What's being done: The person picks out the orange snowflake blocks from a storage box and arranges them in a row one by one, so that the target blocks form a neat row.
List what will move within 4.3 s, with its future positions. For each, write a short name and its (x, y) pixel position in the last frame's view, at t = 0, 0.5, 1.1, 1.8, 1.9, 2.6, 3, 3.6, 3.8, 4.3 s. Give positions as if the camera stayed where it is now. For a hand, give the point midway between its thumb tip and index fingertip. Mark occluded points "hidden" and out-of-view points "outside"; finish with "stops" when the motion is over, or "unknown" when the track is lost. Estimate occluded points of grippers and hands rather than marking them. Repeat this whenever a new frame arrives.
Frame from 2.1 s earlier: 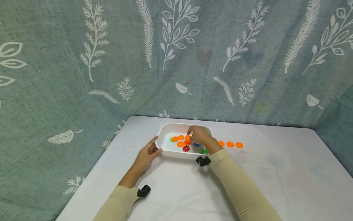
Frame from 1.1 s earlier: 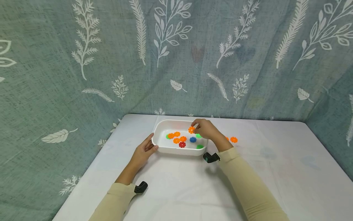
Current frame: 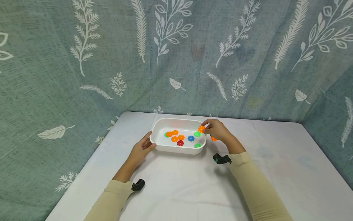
orange snowflake block: (201, 129) (208, 130) (218, 131) (231, 134) (232, 134) (241, 136) (240, 138) stops
right hand: (195, 128) (203, 130) (213, 131) (225, 134) (226, 134) (234, 136) (235, 137) (234, 138) stops

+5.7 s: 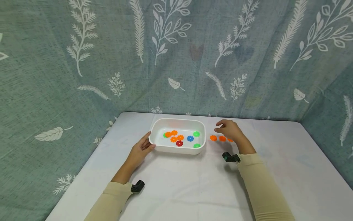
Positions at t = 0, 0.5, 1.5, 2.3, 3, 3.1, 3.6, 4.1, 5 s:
right hand: (209, 127) (194, 125) (174, 130) (174, 135) (175, 139) (175, 139) (176, 139) (177, 139) (177, 136)

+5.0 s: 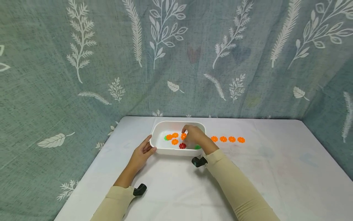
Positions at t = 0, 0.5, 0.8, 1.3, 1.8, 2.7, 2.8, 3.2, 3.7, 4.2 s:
orange snowflake block: (184, 136) (186, 133) (189, 132) (199, 131) (210, 131) (233, 133) (236, 133) (246, 135) (249, 138) (249, 139)
right hand: (177, 138) (178, 134) (181, 133) (191, 132) (202, 132) (225, 133) (227, 134) (238, 135) (241, 138) (242, 139)

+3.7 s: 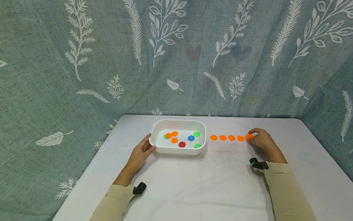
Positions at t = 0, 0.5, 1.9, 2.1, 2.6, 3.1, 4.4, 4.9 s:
right hand: (241, 137) (241, 137) (234, 128) (225, 126) (200, 125) (182, 129) (172, 142) (169, 142)

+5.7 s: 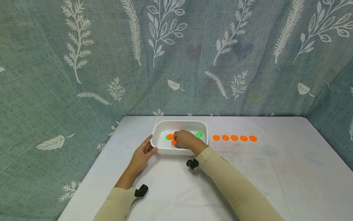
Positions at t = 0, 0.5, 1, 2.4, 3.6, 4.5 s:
orange snowflake block: (175, 142) (176, 142) (180, 138) (202, 131) (246, 136) (265, 134)
right hand: (169, 142) (171, 141) (173, 138) (195, 131) (238, 135) (257, 134)

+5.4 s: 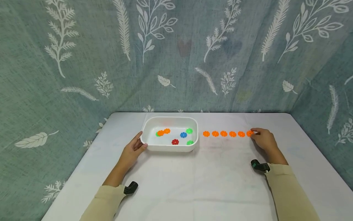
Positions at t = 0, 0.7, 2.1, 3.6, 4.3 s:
right hand: (244, 132) (243, 133) (179, 118) (164, 134) (164, 134)

